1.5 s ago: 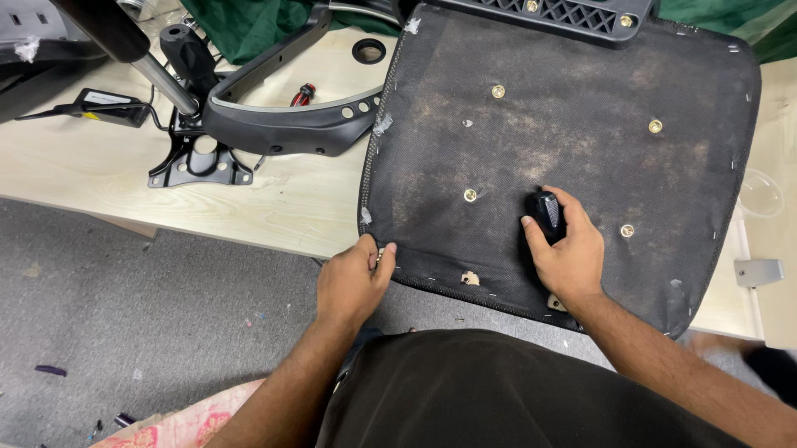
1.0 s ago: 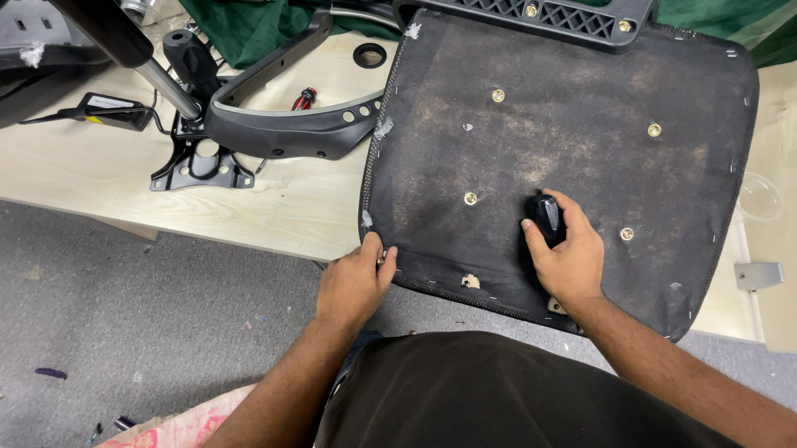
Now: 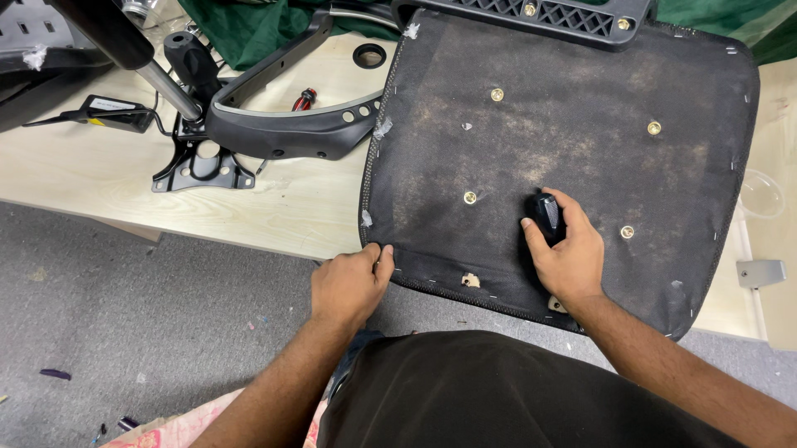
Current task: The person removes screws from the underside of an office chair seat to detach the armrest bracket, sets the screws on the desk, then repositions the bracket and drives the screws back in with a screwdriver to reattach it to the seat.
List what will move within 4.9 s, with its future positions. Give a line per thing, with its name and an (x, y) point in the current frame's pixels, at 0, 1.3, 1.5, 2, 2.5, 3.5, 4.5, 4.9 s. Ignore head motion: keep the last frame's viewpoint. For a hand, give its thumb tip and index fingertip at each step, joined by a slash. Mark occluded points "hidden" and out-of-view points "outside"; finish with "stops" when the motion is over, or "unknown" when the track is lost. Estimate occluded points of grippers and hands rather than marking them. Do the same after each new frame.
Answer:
left hand: (390, 251)/(375, 269) (394, 254)/(370, 272) (388, 264)/(375, 258) (392, 265)/(374, 251) (395, 246)/(374, 257) (394, 265)/(388, 258) (399, 267)/(388, 254) (401, 261)/(388, 267)

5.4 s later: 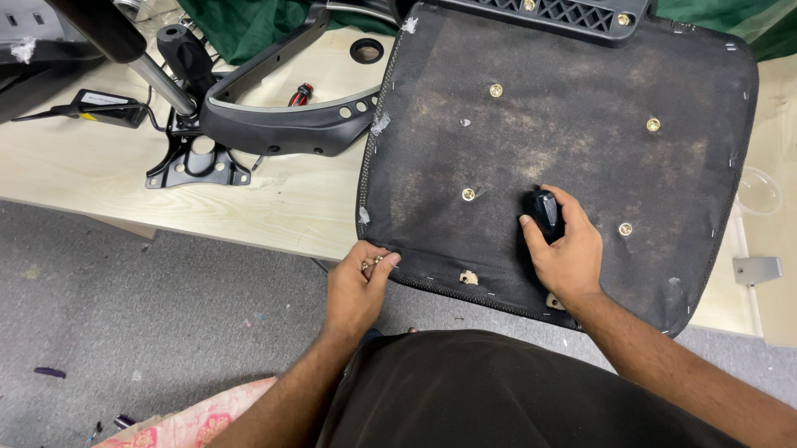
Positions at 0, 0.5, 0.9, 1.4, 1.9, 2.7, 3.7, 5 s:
black-handled screwdriver: (545, 223) (544, 222) (546, 221) (545, 223) (546, 223) (547, 226) (541, 235) (461, 248)
bunch of metal screws: (371, 263) (370, 262) (370, 262) (369, 261) (370, 261) (378, 264) (292, 226) (264, 169)
left hand: (396, 258)/(386, 262) (392, 256)/(387, 258) (395, 257)/(386, 256) (402, 254)/(381, 263) (391, 258)/(386, 254) (388, 266)/(389, 253) (280, 210)/(294, 207) (273, 186)/(269, 161)
right hand: (524, 219)/(547, 189) (524, 219)/(546, 188) (525, 218)/(547, 187) (523, 218)/(546, 187) (525, 219)/(547, 188) (526, 222)/(548, 191) (508, 211)/(530, 187) (430, 232)/(445, 209)

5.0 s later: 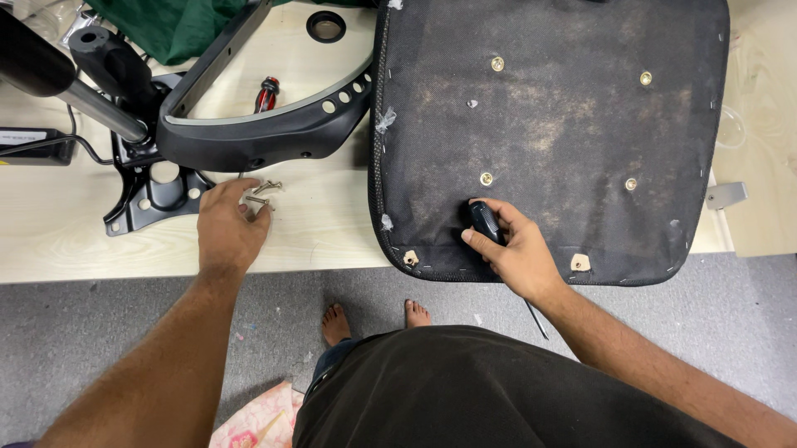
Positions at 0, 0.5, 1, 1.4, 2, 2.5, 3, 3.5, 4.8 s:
black office chair seat: (554, 127) (554, 127) (554, 127) (554, 127) (554, 127) (554, 127) (554, 127) (554, 127) (538, 159)
black loop armrest with lattice bracket: (261, 106) (269, 95) (250, 92) (228, 76) (406, 184) (516, 299) (498, 287) (499, 288) (497, 268)
black-handled screwdriver: (498, 245) (509, 249) (532, 248) (532, 249) (609, 294) (735, 347) (630, 348) (617, 331) (597, 323)
left hand: (269, 209)/(259, 182) (293, 153)/(266, 107) (283, 161)/(243, 123) (276, 166)/(219, 115) (377, 332)/(350, 284) (430, 362)/(461, 351) (408, 322)/(423, 309) (408, 290)/(365, 257) (404, 222)/(394, 229)
right hand: (465, 236)/(470, 206) (477, 238)/(483, 209) (503, 234)/(511, 208) (508, 235)/(515, 208) (632, 226)/(620, 234) (687, 322)/(703, 279) (594, 345)/(607, 327) (584, 325)/(603, 305) (613, 258)/(605, 274)

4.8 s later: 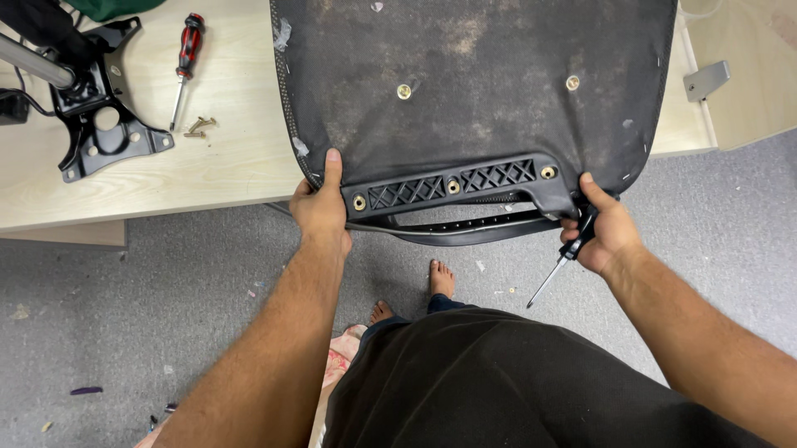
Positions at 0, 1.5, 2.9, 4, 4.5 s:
black loop armrest with lattice bracket: (455, 199) (442, 202) (443, 208) (427, 203) (426, 207)
black-handled screwdriver: (569, 249) (541, 265) (531, 266) (512, 271) (542, 279)
left hand: (331, 154)/(334, 165) (307, 129)/(311, 157) (328, 147)/(298, 128) (331, 139)/(301, 112) (330, 129)/(305, 127)
right hand: (585, 174)/(578, 194) (556, 207)/(566, 208) (547, 210)/(565, 204) (534, 208)/(542, 213) (546, 214)/(539, 225)

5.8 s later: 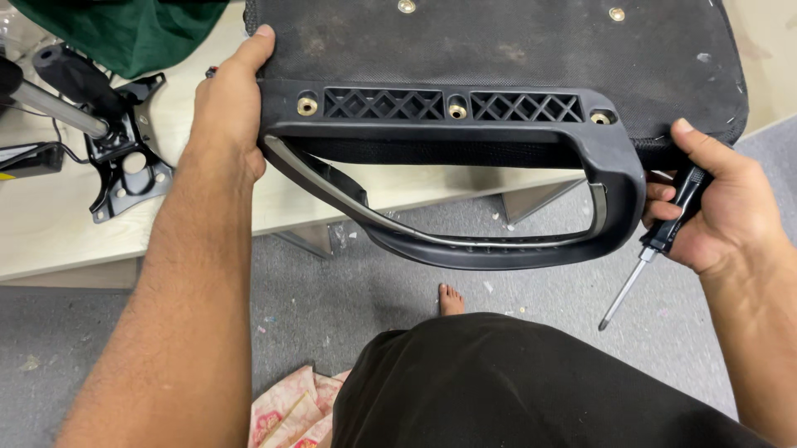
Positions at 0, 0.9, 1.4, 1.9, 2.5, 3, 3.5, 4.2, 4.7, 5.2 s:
black office chair seat: (498, 31) outside (476, 4) (479, 23) (478, 24) (482, 34) (474, 31) outside outside (412, 7)
black loop armrest with lattice bracket: (455, 149) (444, 166) (445, 163) (435, 161) (435, 164) (438, 162) (433, 176) (430, 171) (414, 164) (413, 171)
black-handled screwdriver: (656, 240) (645, 234) (638, 235) (618, 228) (617, 237) (614, 239) (613, 243) (630, 232) (774, 250) outside
left hand: (262, 31)/(275, 56) (236, 63)/(255, 81) (236, 74)/(266, 93) (230, 72)/(262, 78) (262, 115)/(283, 115) (254, 102)/(274, 101) (264, 126)/(276, 123) (259, 118)/(270, 97) (247, 119)/(257, 92) (250, 118)/(261, 94)
right hand: (684, 119)/(674, 144) (671, 146)/(649, 166) (669, 142)/(656, 159) (661, 150)/(648, 170) (667, 151)/(645, 175) (666, 153)/(646, 171) (658, 163)/(638, 185) (663, 159)/(627, 176) (702, 206)/(721, 221) outside

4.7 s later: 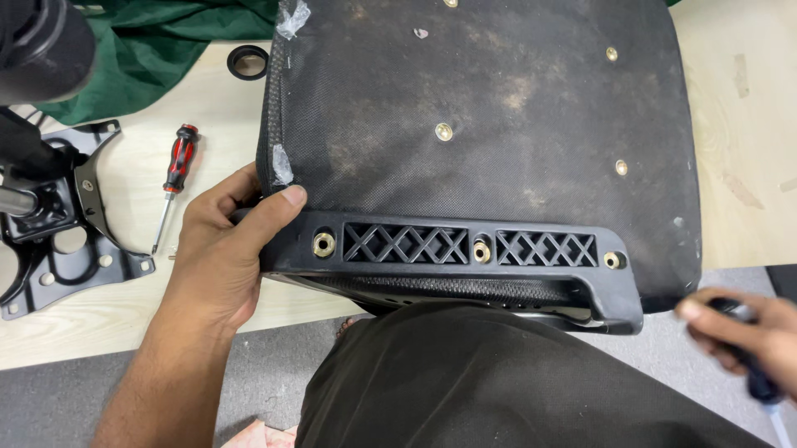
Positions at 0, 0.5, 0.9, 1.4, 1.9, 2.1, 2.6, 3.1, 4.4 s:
black office chair seat: (498, 100) (488, 117) (495, 103) (503, 103) (505, 106) (507, 112) (515, 102) (523, 95) (528, 120)
black loop armrest with lattice bracket: (463, 261) (466, 270) (462, 266) (466, 269) (468, 270) (467, 272) (460, 261) (482, 267) (467, 271)
black-handled screwdriver: (753, 361) (453, 39) (413, 66) (574, 148) (734, 225) (686, 317) (717, 315) (720, 310) (710, 192)
left hand: (294, 195)/(302, 164) (299, 195)/(307, 169) (294, 196)/(299, 166) (296, 199)/(301, 166) (297, 202)/(304, 174) (299, 199)/(307, 173) (292, 189)/(303, 180) (348, 290)/(270, 150) (355, 283)/(271, 170)
right hand: (689, 312)/(701, 326) (410, 88)/(409, 15) (518, 132)/(557, 31) (565, 186)/(589, 132) (715, 179)/(700, 189) (707, 235)/(667, 240) (727, 220)/(691, 228) (732, 218)/(697, 226) (678, 175)/(650, 170)

